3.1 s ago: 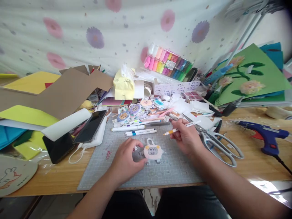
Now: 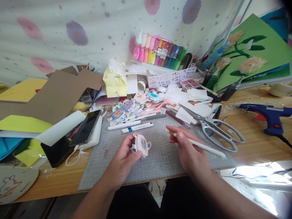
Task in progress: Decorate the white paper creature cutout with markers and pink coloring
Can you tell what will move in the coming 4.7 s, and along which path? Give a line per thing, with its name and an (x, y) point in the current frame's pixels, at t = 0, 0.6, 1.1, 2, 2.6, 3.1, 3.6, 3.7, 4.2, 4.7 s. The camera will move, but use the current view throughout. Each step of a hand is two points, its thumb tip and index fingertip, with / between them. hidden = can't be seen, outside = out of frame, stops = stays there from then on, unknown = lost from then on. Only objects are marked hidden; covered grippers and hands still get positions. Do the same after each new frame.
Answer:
paper creature cutout: (142, 145) (145, 149) (146, 152) (147, 154) (147, 155) (147, 155) (144, 157) (144, 156) (147, 154) (150, 154)
white marker with orange band: (190, 138) (177, 137) (179, 139) (178, 139) (179, 139) (179, 139) (182, 146) (183, 147) (176, 148) (164, 137)
left hand: (141, 149)/(141, 136) (144, 159)/(142, 142) (144, 162)/(142, 146) (145, 163)/(143, 148) (146, 163)/(143, 148) (147, 164)/(145, 148) (147, 169)/(145, 148) (147, 168)/(144, 147) (147, 164)/(143, 146) (139, 165)/(137, 166)

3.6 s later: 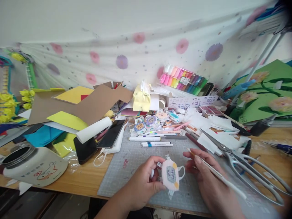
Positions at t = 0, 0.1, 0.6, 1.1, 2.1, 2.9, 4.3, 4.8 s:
paper creature cutout: (170, 175) (170, 174) (173, 173) (177, 173) (174, 168) stops
white marker with orange band: (210, 175) (211, 177) (204, 175) (189, 160) (188, 148) (244, 184) (214, 182) (213, 185)
small white marker cap: (152, 173) (152, 174) (153, 173) hidden hidden (142, 169) hidden hidden
left hand: (172, 189)/(167, 166) (171, 188)/(166, 165) (169, 185)/(165, 163) (161, 183)/(158, 183) (167, 178)/(165, 171) (143, 169)/(148, 170) (169, 176)/(169, 165) (170, 177)/(168, 167)

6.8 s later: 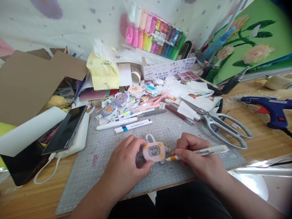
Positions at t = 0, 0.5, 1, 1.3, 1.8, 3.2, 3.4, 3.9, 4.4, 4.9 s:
white marker with orange band: (197, 154) (198, 153) (198, 155) (196, 156) (198, 152) (196, 156) (193, 171) (189, 182) (189, 178) (188, 177)
left hand: (148, 160)/(148, 149) (149, 160)/(148, 149) (149, 159)/(148, 149) (149, 160)/(148, 149) (149, 159)/(148, 149) (149, 167)/(147, 149) (145, 165)/(148, 150) (147, 164)/(147, 153) stops
right hand: (175, 148)/(186, 158) (175, 147)/(185, 157) (174, 149)/(185, 159) (174, 149)/(184, 159) (175, 148)/(185, 157) (175, 148)/(184, 158) (165, 158)/(175, 169) (163, 166)/(173, 179) (165, 163)/(175, 176) (166, 163)/(177, 177)

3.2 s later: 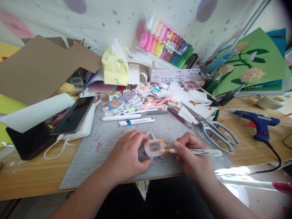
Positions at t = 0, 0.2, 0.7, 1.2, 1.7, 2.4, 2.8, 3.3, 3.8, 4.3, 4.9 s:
white marker with orange band: (191, 151) (187, 163) (183, 171) (183, 168) (183, 167) (185, 166) (185, 166) (181, 169) (183, 165) stops
right hand: (174, 143)/(181, 153) (165, 151)/(172, 160) (162, 157)/(170, 168) (164, 155)/(172, 166) (165, 155)/(173, 167) (167, 152)/(175, 165) (166, 153)/(174, 165) (164, 155)/(173, 168) (165, 154)/(174, 166) stops

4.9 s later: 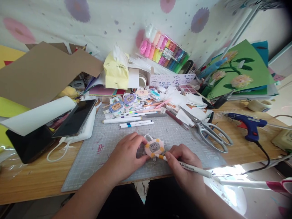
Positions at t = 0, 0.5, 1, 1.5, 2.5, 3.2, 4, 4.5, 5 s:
white marker with orange band: (183, 165) (183, 164) (181, 168) (182, 167) (209, 199) outside outside outside (180, 204)
small white marker cap: hidden hidden hidden hidden (143, 181) (149, 178) (152, 185) (152, 187) (149, 173)
left hand: (149, 155)/(147, 148) (149, 156)/(147, 148) (149, 156)/(147, 148) (148, 156)/(147, 148) (150, 188)/(153, 166) (154, 180)/(150, 185) (157, 184)/(157, 193) (152, 183)/(162, 170) (158, 180)/(156, 159)
right hand: (166, 155)/(175, 166) (166, 152)/(174, 164) (166, 156)/(174, 168) (165, 155)/(174, 167) (213, 186)/(207, 195) outside outside outside (184, 216)/outside

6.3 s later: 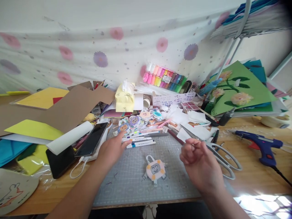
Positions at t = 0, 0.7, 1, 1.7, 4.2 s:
white marker with orange band: (138, 139) (140, 146) (140, 146) (140, 146) (146, 128)
white marker with blue band: (141, 144) (141, 144) (141, 144) (141, 144) (140, 134)
white marker with teal band: (140, 142) (140, 142) (140, 142) (140, 142) (141, 131)
left hand: (128, 139)/(126, 135) (164, 173)/(168, 177) (147, 201)/(149, 216) (84, 215)/(89, 204) (134, 136)/(134, 136)
right hand: (203, 140)/(191, 140) (239, 162)/(194, 143) (227, 201)/(197, 173) (205, 180)/(203, 172) (188, 176)/(185, 174)

